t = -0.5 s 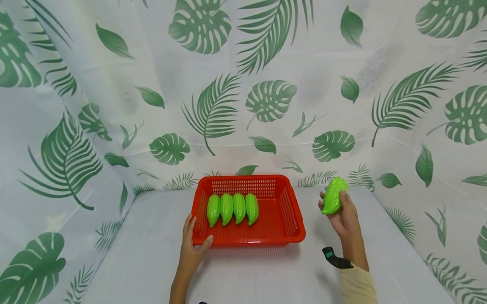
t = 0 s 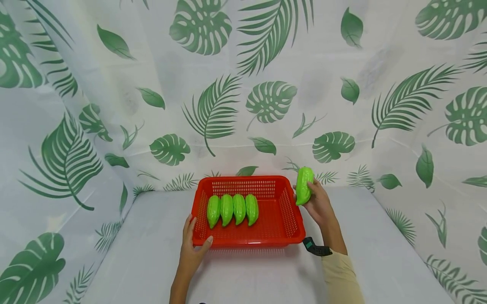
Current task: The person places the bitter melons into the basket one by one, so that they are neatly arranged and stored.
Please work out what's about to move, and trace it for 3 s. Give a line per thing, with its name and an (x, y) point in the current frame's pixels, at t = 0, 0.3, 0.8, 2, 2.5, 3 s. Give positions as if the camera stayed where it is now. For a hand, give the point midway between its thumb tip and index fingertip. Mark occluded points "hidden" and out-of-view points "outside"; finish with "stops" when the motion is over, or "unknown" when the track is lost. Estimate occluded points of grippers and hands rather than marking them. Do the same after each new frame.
green toy bitter melon: (304, 185) (286, 186) (269, 194) (264, 209) stops
right hand: (315, 177) (297, 178) (277, 189) (273, 204) stops

